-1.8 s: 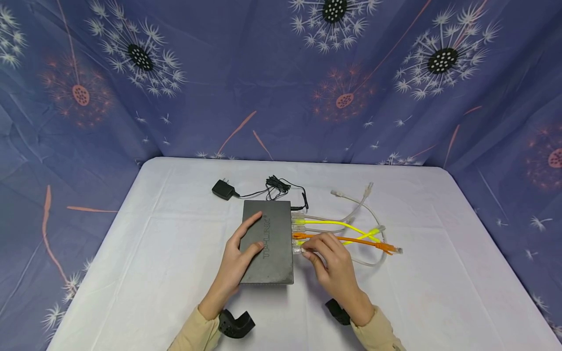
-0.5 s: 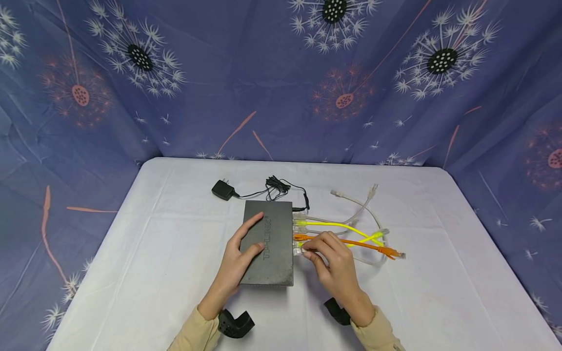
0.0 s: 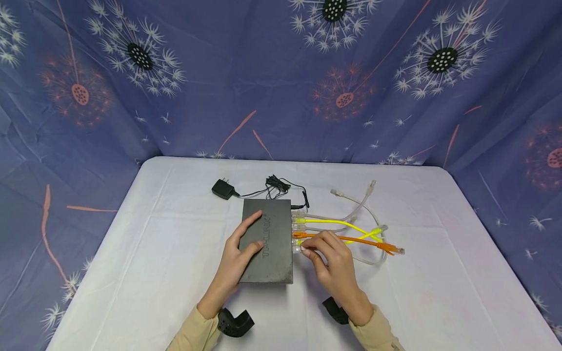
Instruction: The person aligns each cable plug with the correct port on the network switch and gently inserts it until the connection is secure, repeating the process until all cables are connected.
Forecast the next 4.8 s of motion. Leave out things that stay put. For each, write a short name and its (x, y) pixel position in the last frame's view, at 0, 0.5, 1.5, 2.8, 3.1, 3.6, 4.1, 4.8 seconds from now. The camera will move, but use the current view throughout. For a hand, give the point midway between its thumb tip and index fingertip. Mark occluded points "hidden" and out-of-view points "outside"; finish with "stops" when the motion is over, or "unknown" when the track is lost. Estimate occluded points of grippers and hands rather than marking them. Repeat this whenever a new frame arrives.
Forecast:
dark gray network switch: (267, 240) (267, 239) (268, 239) (270, 242) (270, 242) (270, 241) (274, 242) (279, 247)
white ethernet cable: (385, 254) (385, 256) (383, 256) (384, 256) (384, 254) (389, 244) stops
right hand: (306, 249) (306, 251) (302, 249) (301, 252) (300, 251) (294, 264) (297, 264) (306, 266)

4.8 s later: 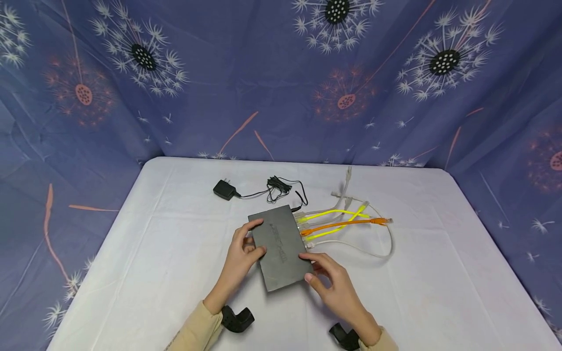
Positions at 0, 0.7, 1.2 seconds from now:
left hand: (269, 235) (272, 245) (272, 248)

